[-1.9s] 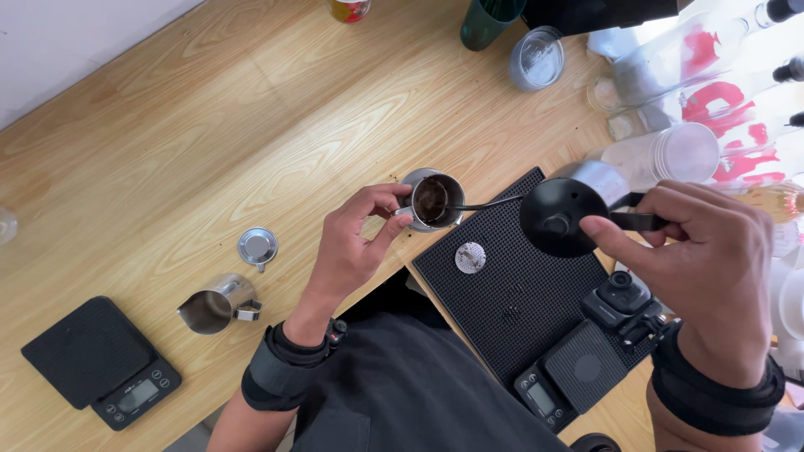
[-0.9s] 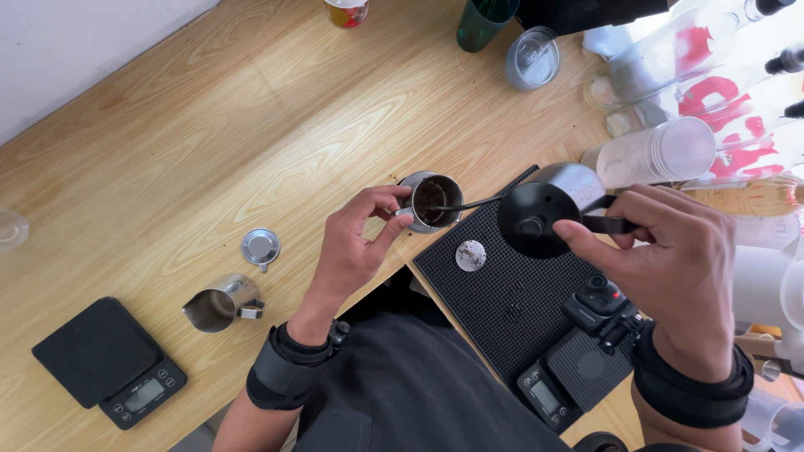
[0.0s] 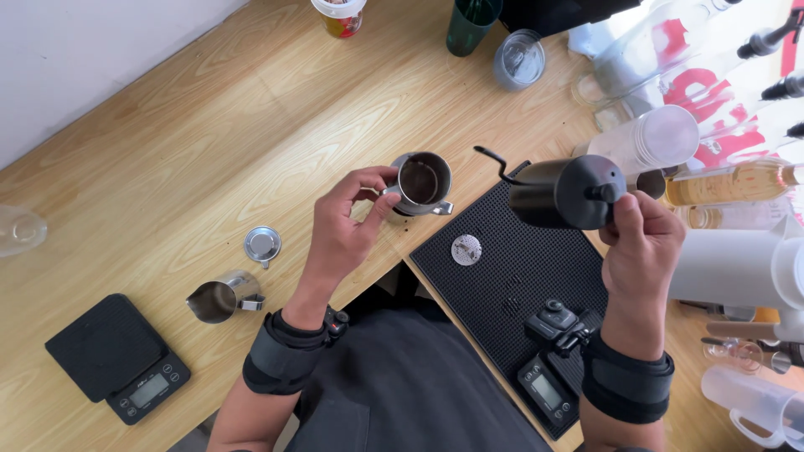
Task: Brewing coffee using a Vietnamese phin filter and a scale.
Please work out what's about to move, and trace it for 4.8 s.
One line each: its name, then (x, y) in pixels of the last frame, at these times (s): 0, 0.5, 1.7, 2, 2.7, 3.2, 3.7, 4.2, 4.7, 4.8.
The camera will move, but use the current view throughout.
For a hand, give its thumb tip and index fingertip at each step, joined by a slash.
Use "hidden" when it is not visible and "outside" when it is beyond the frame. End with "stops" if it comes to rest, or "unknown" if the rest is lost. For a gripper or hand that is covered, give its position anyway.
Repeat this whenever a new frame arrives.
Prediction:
black gooseneck kettle: (565, 193) (603, 211) (601, 221) (604, 222) (572, 214) (525, 209) (499, 198) (502, 204) (518, 207) (512, 208)
steel phin filter cup: (422, 180) (419, 167) (401, 163) (402, 163) (398, 168) (405, 176) (408, 179) stops
left hand: (397, 194)/(386, 189) (397, 187)/(380, 178) (391, 197)/(385, 192) (387, 198)/(392, 195) (384, 198)/(369, 194) (389, 206)/(377, 202) (391, 208)/(380, 206) (393, 205)/(380, 200) stops
right hand: (625, 198)/(610, 221) (676, 229)/(643, 252) (669, 237)/(636, 255) (672, 243)/(637, 256) (614, 225)/(611, 252) (540, 219)/(580, 238) (498, 216)/(547, 228) (500, 221)/(551, 235) (518, 218)/(568, 241) (514, 220)/(562, 238)

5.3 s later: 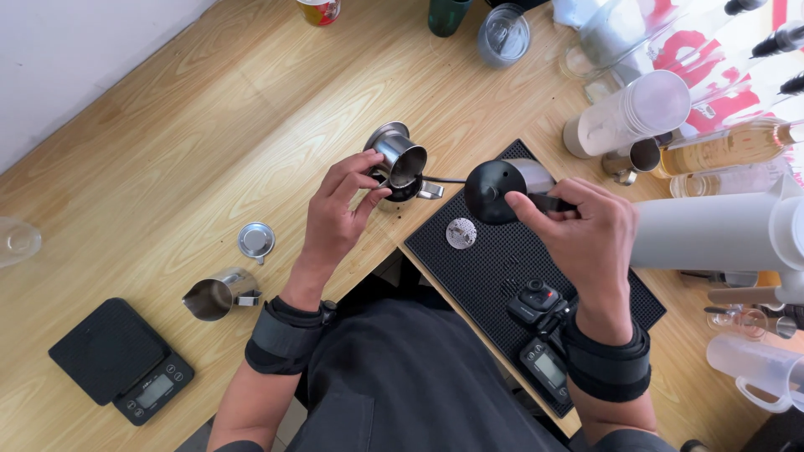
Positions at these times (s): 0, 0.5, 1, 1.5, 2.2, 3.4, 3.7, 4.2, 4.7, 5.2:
black gooseneck kettle: (506, 191) (530, 182) (561, 177) (554, 175) (535, 173) (504, 175) (482, 183) (477, 181) (535, 172) (554, 213)
steel phin filter cup: (397, 154) (391, 150) (388, 151) (370, 154) (389, 172) (186, 287) (165, 309) (181, 306) (187, 312) (187, 312)
left hand: (389, 192)/(375, 188) (382, 190)/(377, 188) (375, 192)/(377, 194) (373, 190)/(358, 191) (364, 189)/(354, 186) (172, 317)/(160, 314) (159, 332)/(146, 334) (179, 329)/(165, 330) (148, 337)/(138, 334) (105, 351)/(107, 354)
right hand: (515, 196)/(552, 207) (577, 180)/(572, 210) (619, 181)/(602, 205) (611, 177)/(593, 195) (586, 172)/(575, 197) (565, 169)/(543, 183) (541, 183)/(521, 190) (538, 189)/(517, 191) (597, 196)/(573, 212) (590, 239)/(564, 251)

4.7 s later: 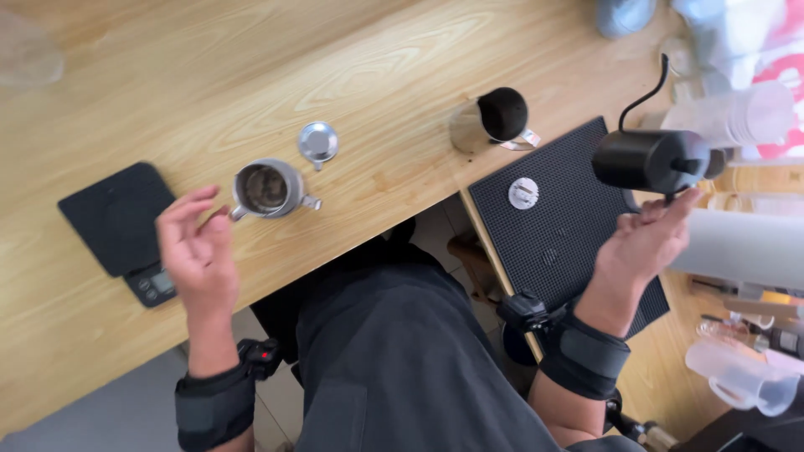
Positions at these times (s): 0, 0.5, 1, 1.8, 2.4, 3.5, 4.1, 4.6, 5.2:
black gooseneck kettle: (649, 161) (622, 208) (628, 217) stops
perforated steel press disc: (523, 192) (523, 192) (523, 192) (540, 191) (409, 188) (282, 198) (287, 206) (289, 205) (282, 200)
left hand: (222, 217)/(209, 211) (227, 211)/(217, 217) (228, 194)/(209, 198) (287, 225)/(240, 187) (300, 242)/(248, 193) (295, 235)/(251, 181) (295, 236)/(256, 182) (293, 233)/(256, 183) (286, 230)/(249, 178)
right hand: (699, 197)/(663, 207) (641, 240)/(613, 245) (641, 245)/(621, 246) (547, 194)/(556, 187) (420, 192)/(421, 173) (282, 215)/(280, 202) (287, 209)/(288, 196) (287, 201)/(290, 193) (334, 138)/(331, 117)

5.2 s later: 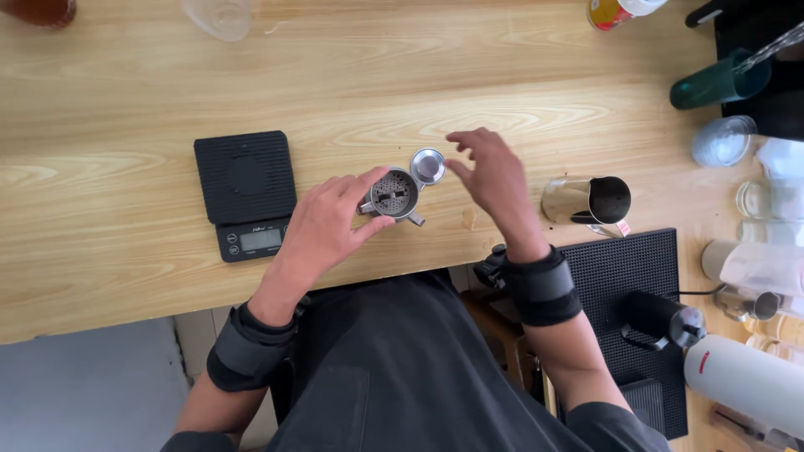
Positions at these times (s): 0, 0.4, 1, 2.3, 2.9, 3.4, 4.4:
round steel phin lid: (428, 166) (428, 166) (426, 175) (452, 220) (405, 194) stops
left hand: (393, 222)/(385, 167) (394, 226)/(384, 170) (396, 225)/(385, 169) (399, 224)/(388, 168) (399, 222)/(387, 169) (399, 224)/(384, 171) (394, 232)/(365, 161)
right hand: (447, 160)/(451, 141) (417, 187)/(429, 142) (420, 200)/(421, 157) (452, 233)/(446, 215) (428, 207)/(434, 199) (420, 225)/(417, 206) (523, 206)/(532, 199)

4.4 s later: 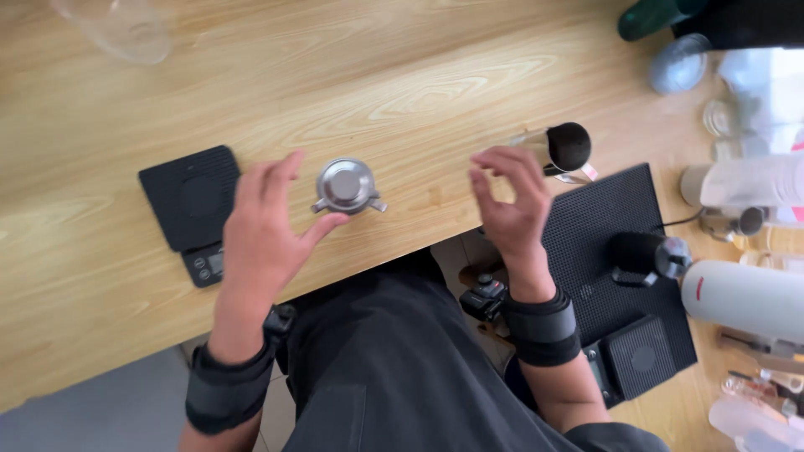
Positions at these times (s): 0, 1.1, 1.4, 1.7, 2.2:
large steel pitcher: (554, 149) (524, 155) (494, 153) (429, 135) (423, 155)
left hand: (346, 219)/(297, 152) (531, 191)/(519, 153) (503, 193)/(491, 155) (434, 200)/(409, 154) (378, 232)/(370, 209)
right hand: (473, 166)/(480, 157) (550, 163)/(547, 177) (522, 159)/(522, 176) (455, 140)/(456, 159) (447, 163)/(454, 171)

